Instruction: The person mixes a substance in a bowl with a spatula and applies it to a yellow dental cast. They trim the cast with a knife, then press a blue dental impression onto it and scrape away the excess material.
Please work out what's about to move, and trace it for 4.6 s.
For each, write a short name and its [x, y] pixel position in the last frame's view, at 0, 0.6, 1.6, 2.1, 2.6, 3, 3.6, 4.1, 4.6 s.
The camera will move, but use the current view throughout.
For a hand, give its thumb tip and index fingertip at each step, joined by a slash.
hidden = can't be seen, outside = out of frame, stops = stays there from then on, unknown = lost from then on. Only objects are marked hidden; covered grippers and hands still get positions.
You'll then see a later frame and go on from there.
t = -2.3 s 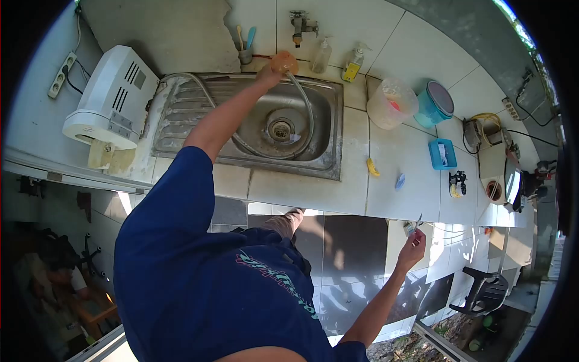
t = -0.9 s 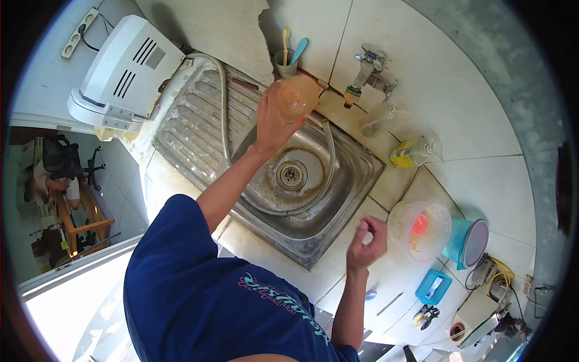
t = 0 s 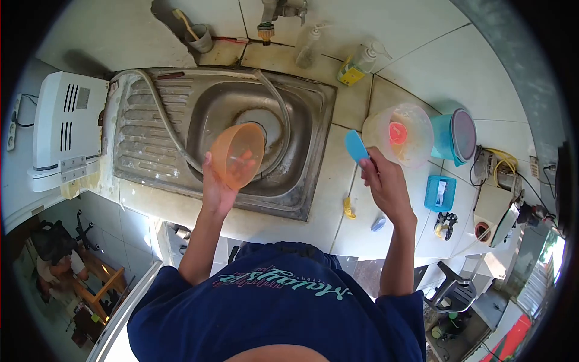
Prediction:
translucent orange bowl: [238, 156] [391, 194] [391, 189] [391, 189] [391, 189] [391, 189] [391, 189] [386, 198] [365, 204]
blue plastic spatula: [359, 152] [404, 272] [385, 135] [391, 141] [422, 171] [398, 190] [402, 199] [404, 195] [416, 215]
left hand: [206, 153]/[229, 142] [378, 178]/[391, 192] [328, 175]/[330, 173] [325, 167]/[328, 164] [326, 169]/[329, 164] [343, 181]/[348, 178] [376, 172]/[375, 170] [374, 173]/[376, 178] [353, 184]/[375, 189]
right hand: [365, 161]/[364, 160] [405, 280]/[407, 276] [401, 137]/[400, 135] [407, 144]/[403, 141] [438, 180]/[433, 173] [412, 209]/[409, 196] [416, 214]/[415, 204] [408, 214]/[408, 206] [415, 241]/[417, 228]

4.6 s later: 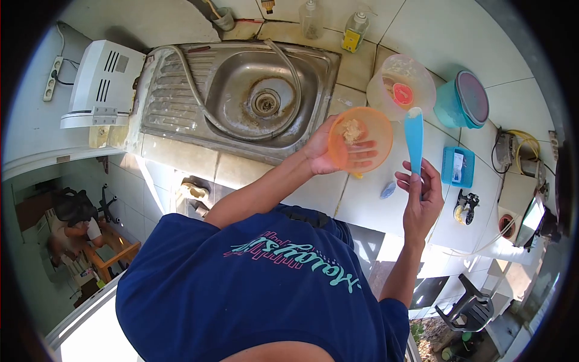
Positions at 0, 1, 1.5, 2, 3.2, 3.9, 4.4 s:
translucent orange bowl: [360, 139] [224, 114] [251, 112] [264, 116] [197, 117] [235, 115] [249, 120]
blue plastic spatula: [414, 145] [276, 81] [251, 120] [260, 126] [257, 85] [235, 127] [262, 119]
left hand: [343, 115]/[369, 124] [205, 111]/[219, 101] [228, 101]/[249, 96] [240, 102]/[259, 95] [179, 118]/[191, 105] [209, 105]/[232, 92] [222, 107]/[246, 97]
right hand: [415, 173]/[417, 158] [283, 90]/[283, 86] [282, 126]/[263, 115] [288, 132]/[274, 121] [267, 93]/[265, 85] [269, 137]/[246, 125] [290, 140]/[277, 122]

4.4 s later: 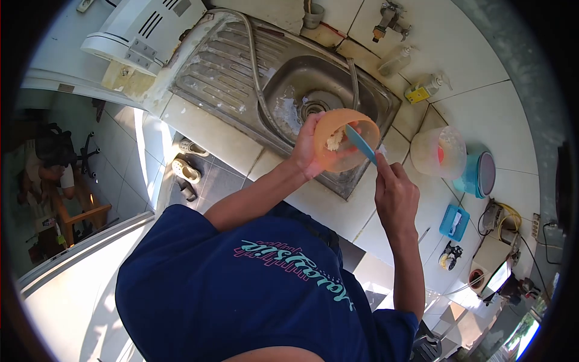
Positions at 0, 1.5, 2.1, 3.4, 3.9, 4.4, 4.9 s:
translucent orange bowl: [346, 140] [399, 168] [404, 136] [394, 137] [401, 140] [400, 141] [406, 142]
blue plastic spatula: [363, 146] [405, 176] [417, 198] [432, 149] [433, 150] [430, 153] [446, 158]
left hand: [323, 113]/[349, 116] [390, 140]/[409, 147] [388, 120]/[402, 121] [389, 117]/[396, 120] [394, 120]/[404, 123] [393, 121]/[402, 124] [397, 121]/[408, 124]
right hand: [382, 176]/[378, 156] [415, 208]/[415, 192] [417, 222]/[425, 210] [439, 156]/[438, 158] [440, 156]/[438, 155] [439, 160]/[437, 159] [455, 167]/[452, 162]

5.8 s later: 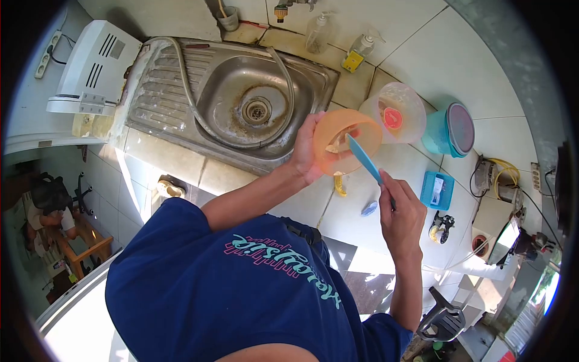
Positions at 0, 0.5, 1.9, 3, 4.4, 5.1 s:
translucent orange bowl: [347, 141] [347, 145] [337, 148] [340, 148] [354, 134] [349, 153]
blue plastic spatula: [367, 163] [355, 159] [356, 169] [337, 174] [373, 207] [346, 204]
left hand: [321, 113]/[348, 114] [319, 112]/[347, 114] [312, 113]/[346, 118] [315, 111]/[351, 116] [318, 102]/[355, 97] [321, 117]/[350, 114]
right hand: [382, 191]/[383, 173] [373, 190]/[373, 174] [370, 194]/[371, 179] [355, 205]/[352, 187] [368, 237]/[379, 221] [362, 223]/[356, 208]

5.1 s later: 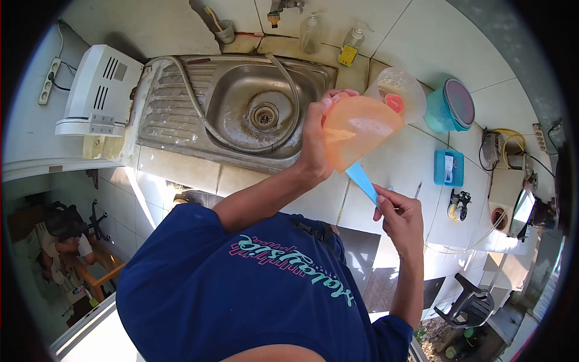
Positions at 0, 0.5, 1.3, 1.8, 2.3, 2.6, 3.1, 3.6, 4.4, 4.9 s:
translucent orange bowl: [358, 129] [359, 120] [361, 125] [366, 125] [361, 118] [332, 98] [324, 114] [322, 119] [323, 111] [345, 98]
blue plastic spatula: [364, 182] [358, 173] [376, 171] [382, 160] [377, 158] [369, 169] [428, 119] [384, 98] [383, 99] [395, 122]
left hand: [328, 99]/[353, 94] [322, 86]/[356, 86] [328, 88]/[364, 86] [328, 90]/[362, 86] [323, 85]/[360, 82] [300, 85]/[328, 72] [298, 96]/[324, 91] [302, 103]/[318, 102] [305, 97]/[321, 95] [317, 81]/[339, 79]
right hand: [382, 198]/[374, 185] [379, 208]/[374, 185] [389, 188]/[387, 172] [392, 185]/[392, 165] [396, 196]/[395, 173] [383, 197]/[382, 177] [441, 134]/[440, 126] [394, 101]/[394, 103] [392, 102]/[390, 102] [417, 135]/[410, 120]

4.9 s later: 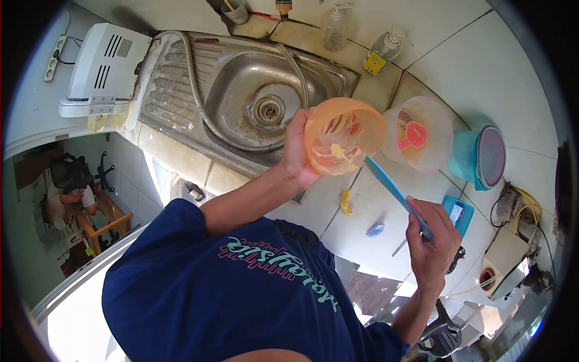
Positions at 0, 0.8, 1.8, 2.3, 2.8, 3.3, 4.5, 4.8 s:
translucent orange bowl: [345, 137] [326, 177] [331, 221] [336, 235] [358, 247] [386, 257] [389, 275] [385, 303]
blue plastic spatula: [394, 191] [364, 218] [350, 245] [367, 269] [363, 271] [393, 278] [360, 302] [396, 326]
left hand: [314, 108]/[345, 108] [291, 140]/[331, 132] [293, 180]/[344, 173] [304, 198]/[352, 190] [336, 211]/[378, 209] [381, 231]/[408, 225] [373, 243]/[412, 252] [387, 281]/[414, 282]
right hand: [415, 215]/[413, 198] [377, 248]/[380, 229] [363, 276]/[358, 263] [374, 289]/[379, 274] [371, 289]/[376, 279] [396, 291]/[404, 281] [350, 320]/[359, 308] [391, 345]/[403, 340]

